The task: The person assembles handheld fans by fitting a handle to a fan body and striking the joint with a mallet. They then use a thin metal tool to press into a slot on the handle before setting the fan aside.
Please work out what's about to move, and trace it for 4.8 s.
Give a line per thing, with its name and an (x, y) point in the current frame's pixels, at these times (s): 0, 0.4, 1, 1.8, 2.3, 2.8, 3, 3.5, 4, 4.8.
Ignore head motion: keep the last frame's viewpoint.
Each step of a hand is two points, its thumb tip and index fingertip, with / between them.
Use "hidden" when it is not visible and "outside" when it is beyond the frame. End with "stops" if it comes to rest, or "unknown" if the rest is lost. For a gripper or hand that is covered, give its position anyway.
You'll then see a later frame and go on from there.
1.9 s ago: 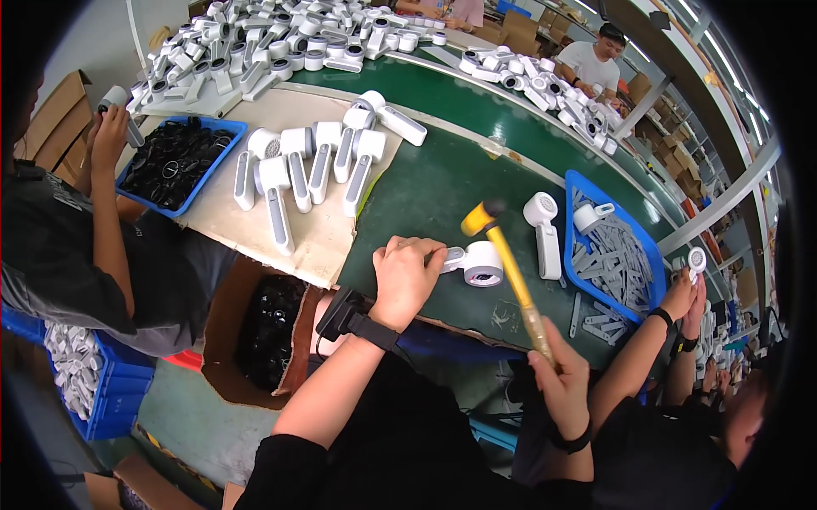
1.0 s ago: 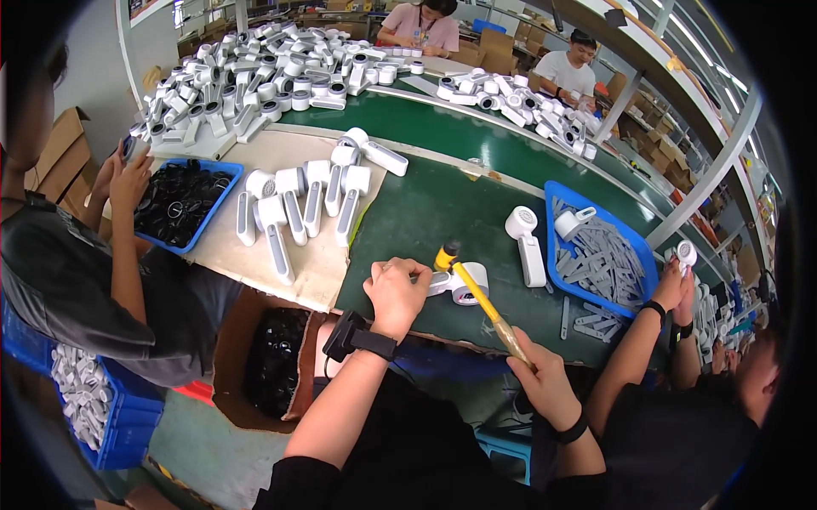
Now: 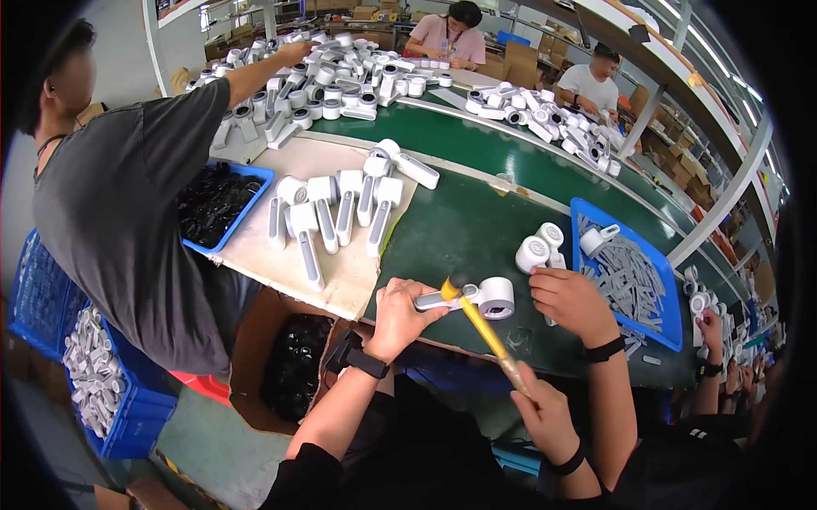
yellow mallet: (492, 338) (482, 328) (476, 326) (505, 321) (530, 318) (540, 326) (543, 345) (568, 344) (572, 352) (550, 336)
white handheld fan: (462, 300) (464, 302) (464, 295) (464, 295) (454, 279) (458, 279) stops
gray handle cover strip: (586, 334) (586, 334) (586, 334) (586, 334) (586, 334) (586, 334) (586, 334) (585, 346) (581, 358) (445, 285)
left hand: (443, 312)/(433, 297) (440, 315)/(429, 297) (439, 315)/(424, 297) (436, 314)/(424, 296) (404, 267)/(418, 282) (500, 303)/(502, 294) (566, 335)/(575, 329) (580, 348)/(585, 347) (570, 357)/(572, 349) (443, 277)/(445, 272)
right hand: (518, 394)/(525, 361) (510, 395)/(516, 358) (507, 393)/(512, 357) (528, 387)/(538, 355) (531, 389)/(544, 356) (532, 400)/(549, 371) (538, 412)/(561, 382) (553, 415)/(568, 384) (560, 417)/(575, 386) (543, 405)/(554, 373)

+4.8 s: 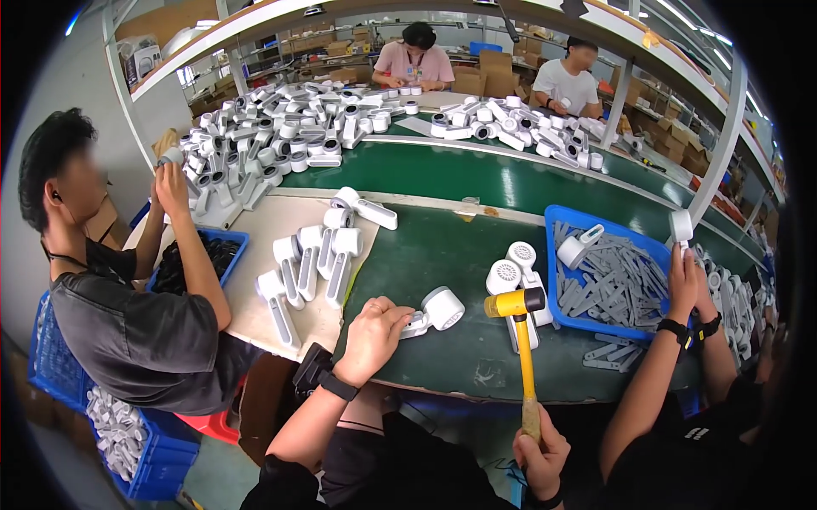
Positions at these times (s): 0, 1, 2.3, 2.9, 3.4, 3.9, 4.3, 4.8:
yellow mallet: (526, 363) (480, 352) (468, 346) (448, 350) (439, 353) (414, 361) (439, 349) (468, 345)
left hand: (406, 318)/(408, 312) (408, 328)/(413, 316) (411, 328)/(407, 318) (401, 341)/(386, 328) (393, 346)/(383, 328) (388, 345)/(377, 330) (388, 344)/(379, 331) (388, 350)/(383, 339)
right hand: (522, 436)/(534, 402) (497, 419)/(508, 384) (498, 405)/(502, 369) (480, 418)/(483, 384) (477, 413)/(476, 379) (459, 420)/(456, 385) (470, 415)/(472, 381) (487, 413)/(495, 379)

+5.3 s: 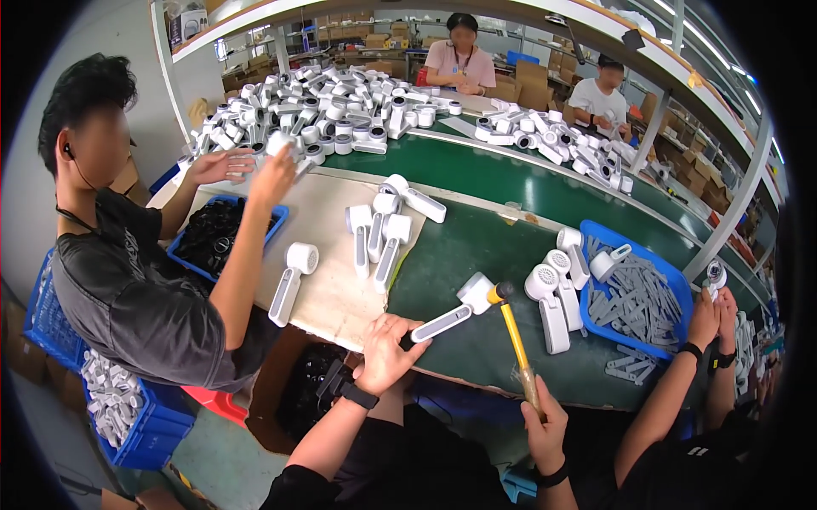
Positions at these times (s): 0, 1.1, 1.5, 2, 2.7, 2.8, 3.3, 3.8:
yellow mallet: (517, 343) (491, 295) stops
white handheld fan: (456, 312) (453, 304) (456, 298) (431, 298) (427, 300) (426, 300) (423, 301) (427, 325)
gray handle cover strip: (439, 324) hidden hidden (414, 306) (410, 308) (409, 309) (406, 311) (407, 320)
left hand: (424, 342)/(420, 330) (426, 346)/(411, 337) (427, 345)/(413, 334) (400, 316)/(395, 305) (397, 320)/(389, 308) (398, 323)/(390, 310) (394, 324)/(390, 305) (389, 326)/(392, 303)
right hand: (524, 406)/(537, 375) (429, 342)/(404, 314) (429, 333)/(394, 312) (379, 208)/(363, 190) (304, 54)/(310, 41) (300, 53)/(303, 44) (293, 143)/(285, 137) (450, 302)/(445, 296)

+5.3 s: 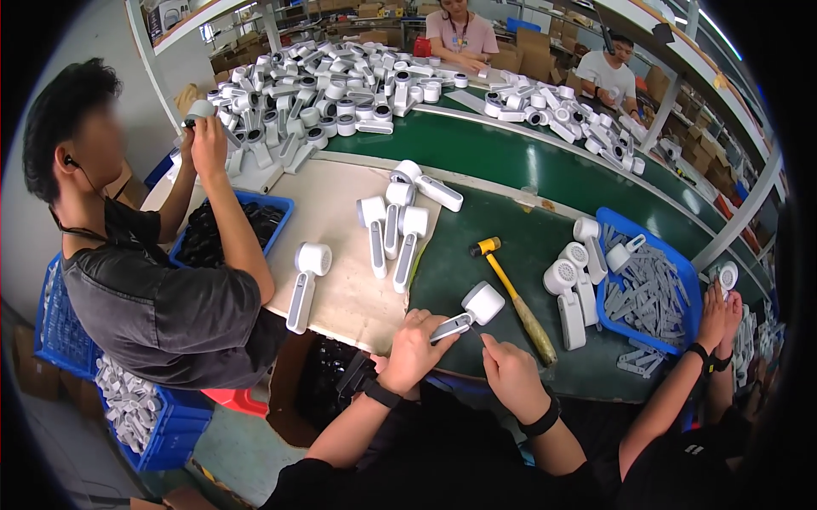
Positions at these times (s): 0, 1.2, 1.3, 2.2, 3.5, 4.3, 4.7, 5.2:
gray handle cover strip: (448, 329) hidden hidden (473, 324) (474, 318) (478, 318) (483, 315) (481, 312)
thin metal tool: (475, 333) (475, 335) (475, 334) (501, 343) (498, 332) (495, 320) (492, 326) (488, 325)
left hand: (454, 335)/(449, 322) (458, 322)/(443, 301) (459, 321)/(444, 300) (469, 333)/(470, 314) (466, 332)/(467, 315) (471, 330)/(468, 318) (468, 322)/(464, 319) (469, 324)/(469, 320)
right hand: (486, 355)/(484, 339) (482, 356)/(478, 344) (482, 356)/(478, 345) (517, 362)/(516, 351) (507, 349)/(506, 341) (505, 334)/(506, 340) (501, 346)/(499, 337) (484, 365)/(493, 333)

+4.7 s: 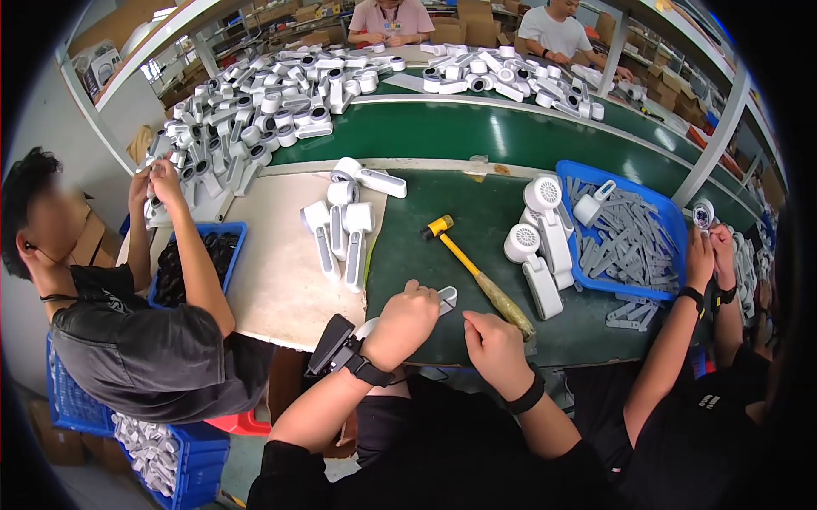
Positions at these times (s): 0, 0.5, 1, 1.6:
white handheld fan: (428, 309) (438, 301) (426, 301) (382, 323)
right hand: (468, 327)/(465, 318) (456, 349)/(460, 315) (456, 333)/(452, 316) (445, 298)/(448, 299)

